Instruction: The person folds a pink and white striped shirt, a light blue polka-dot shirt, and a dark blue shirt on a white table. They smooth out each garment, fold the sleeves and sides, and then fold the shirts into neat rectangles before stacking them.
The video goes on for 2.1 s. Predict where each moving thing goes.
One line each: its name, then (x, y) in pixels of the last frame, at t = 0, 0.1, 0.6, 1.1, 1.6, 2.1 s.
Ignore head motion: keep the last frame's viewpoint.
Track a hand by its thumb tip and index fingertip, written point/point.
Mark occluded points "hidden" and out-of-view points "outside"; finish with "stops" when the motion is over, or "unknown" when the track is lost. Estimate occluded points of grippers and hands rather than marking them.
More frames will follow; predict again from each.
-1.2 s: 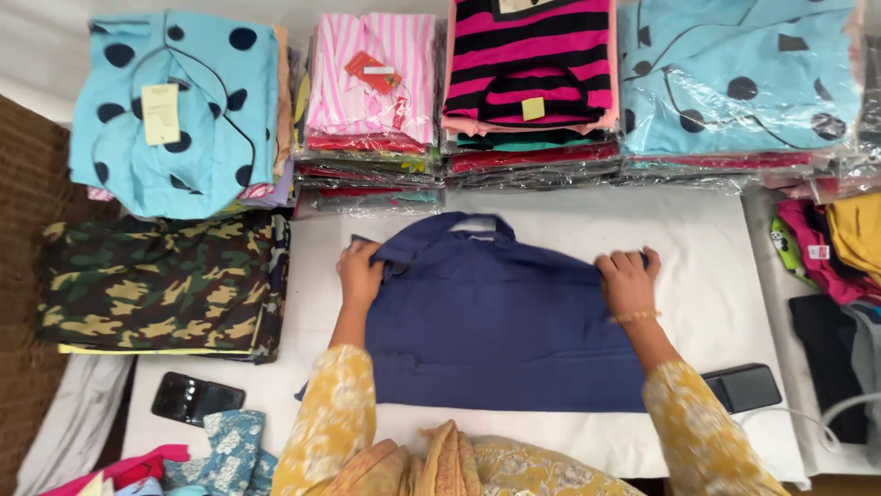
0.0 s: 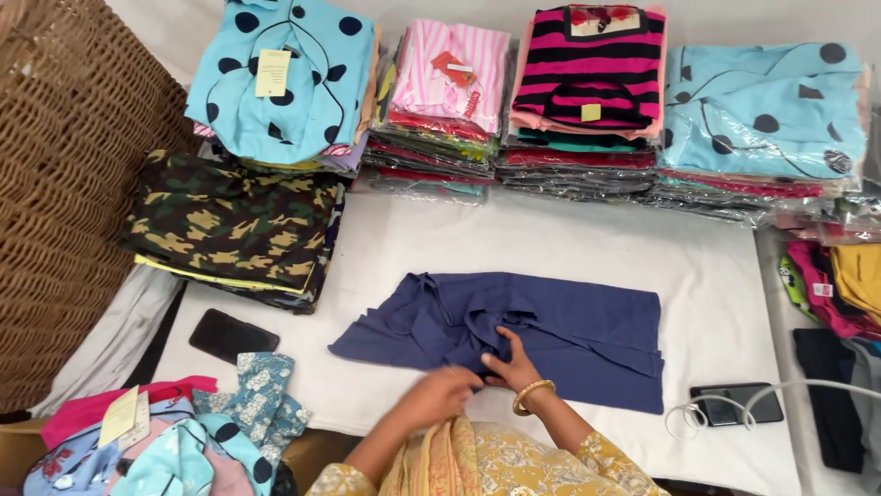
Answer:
dark blue shirt: (509, 335) (506, 335) (507, 340) (509, 335) (487, 330) (496, 330)
left hand: (464, 391)/(473, 379) (432, 347)/(437, 333) (442, 279)/(440, 266) (415, 274)/(421, 265) (428, 352)/(434, 329) (390, 320)/(406, 302)
right hand: (487, 356)/(496, 331) (485, 359)/(496, 331) (603, 342)/(611, 322) (536, 364)/(545, 337) (498, 363)/(492, 346) (508, 348)/(510, 327)

